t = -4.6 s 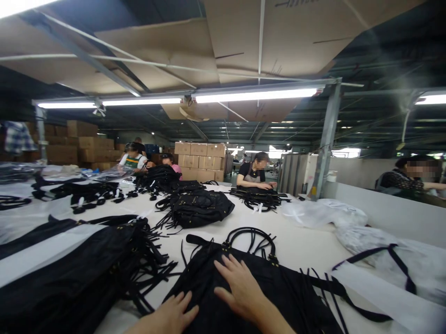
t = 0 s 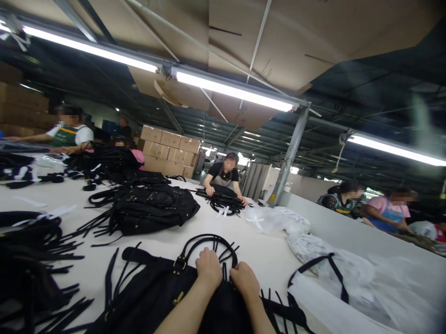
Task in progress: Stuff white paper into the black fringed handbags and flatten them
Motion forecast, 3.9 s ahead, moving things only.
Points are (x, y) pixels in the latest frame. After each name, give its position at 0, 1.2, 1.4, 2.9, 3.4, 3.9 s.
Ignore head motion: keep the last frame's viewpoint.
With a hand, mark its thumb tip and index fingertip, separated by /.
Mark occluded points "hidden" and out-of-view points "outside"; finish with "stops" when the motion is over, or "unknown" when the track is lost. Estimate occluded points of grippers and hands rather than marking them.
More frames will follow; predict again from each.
black fringed handbag: (192, 302) (201, 310) (204, 307) (237, 314) (231, 309) (232, 322)
left hand: (221, 267)/(217, 260) (205, 246)/(208, 250) (198, 243)/(202, 245) (218, 259)/(215, 261) (219, 261)/(217, 264) (223, 264)/(220, 267)

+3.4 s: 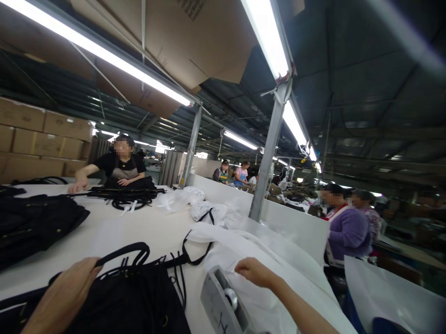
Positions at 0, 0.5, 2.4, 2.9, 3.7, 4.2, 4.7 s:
black fringed handbag: (115, 302) (112, 312) outside outside outside outside outside
narrow white paper strip: hidden (241, 272) hidden hidden (121, 255) (121, 261) (123, 259)
left hand: (100, 267)/(100, 271) (101, 268)/(102, 272) (93, 269)/(103, 259) (87, 277)/(103, 247) (91, 281)/(99, 252) (86, 266)/(87, 273) (81, 271)/(91, 266)

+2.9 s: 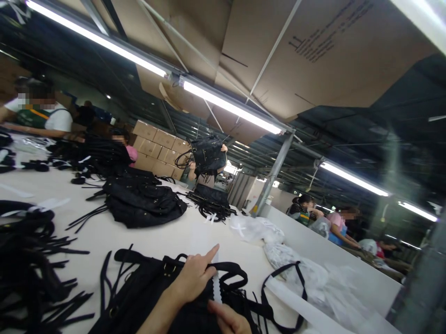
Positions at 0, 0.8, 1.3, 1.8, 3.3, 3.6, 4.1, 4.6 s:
black fringed handbag: (174, 302) (176, 299) (175, 299) (175, 299) (184, 306) (187, 312) (175, 308) (175, 308)
white paper sheet: (202, 238) (202, 238) (202, 238) (202, 238) (202, 238) (202, 238) (195, 255) (194, 257)
narrow white paper strip: hidden (220, 260) (220, 265) (221, 264) (224, 229) (228, 214) (207, 242) (207, 242)
left hand: (212, 267)/(219, 247) (216, 273)/(220, 250) (216, 259)/(216, 265) (214, 260)/(219, 261) (193, 262)/(207, 242) (196, 278)/(209, 260) (205, 302)/(208, 282) (206, 307)/(208, 284)

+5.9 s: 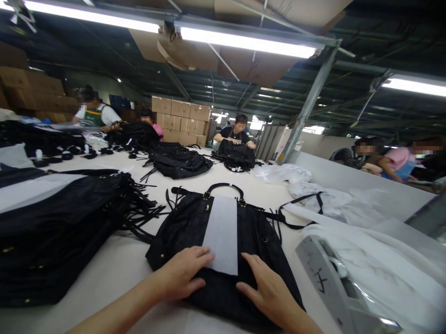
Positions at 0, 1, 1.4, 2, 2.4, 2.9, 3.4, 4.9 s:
black fringed handbag: (220, 255) (221, 249) (224, 246) (228, 237) (224, 231) (222, 232) (216, 229) (214, 229)
left hand: (200, 280)/(215, 259) (194, 298)/(205, 258) (196, 277)/(205, 261) (209, 235)/(214, 241) (213, 231)/(212, 235) (225, 249)/(228, 238) (226, 246)/(228, 238) (241, 248)/(242, 254)
right hand: (243, 286)/(239, 258) (260, 300)/(253, 275) (260, 283)/(258, 276) (238, 269)/(244, 245) (229, 251)/(236, 246) (266, 265)/(258, 249) (274, 256)/(264, 254) (288, 274)/(291, 254)

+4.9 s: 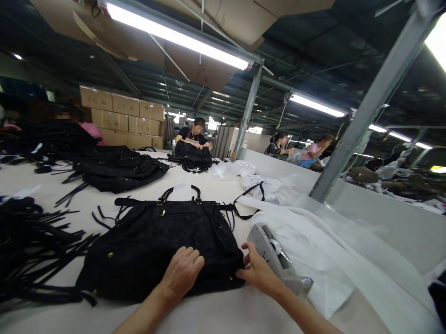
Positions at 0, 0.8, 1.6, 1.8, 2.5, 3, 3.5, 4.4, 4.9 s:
black fringed handbag: (166, 249) (166, 247) (163, 249) (164, 249) (163, 249) (166, 251) (160, 251) (171, 249) (137, 247)
left hand: (196, 262)/(197, 269) (202, 267)/(201, 266) (218, 274)/(224, 273) (220, 275)/(224, 273) (219, 276)/(223, 275) (217, 299)/(220, 291) (218, 302)/(215, 300) (194, 290)/(183, 294) unknown
right hand: (241, 272)/(242, 249) (234, 264)/(236, 264) (240, 261)/(225, 254) (233, 259)/(227, 260) (236, 264)/(236, 269) (244, 297)/(231, 285) (205, 254)/(203, 228) unknown

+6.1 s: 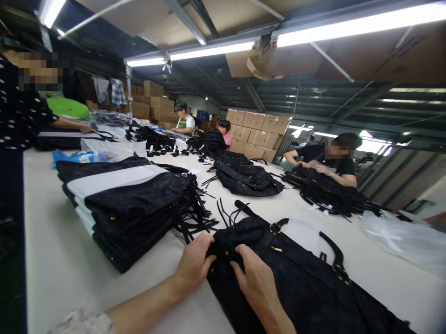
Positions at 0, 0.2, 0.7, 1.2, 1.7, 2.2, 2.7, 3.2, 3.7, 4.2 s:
black fringed handbag: (293, 283) (291, 284) (283, 272) (284, 273) (283, 276) (271, 268) (271, 268) (268, 266) (286, 286) (294, 308)
left hand: (216, 259)/(218, 255) (230, 304)/(236, 309) (220, 272)/(221, 273) unknown
right hand: (238, 260)/(233, 254) (238, 260)/(234, 253) (236, 273)/(221, 249) (234, 283)/(211, 261) (243, 294)/(222, 260) (236, 267)/(222, 242) (234, 269)/(222, 254) (229, 282)/(211, 264) (227, 283)/(214, 269) outside/(257, 312)

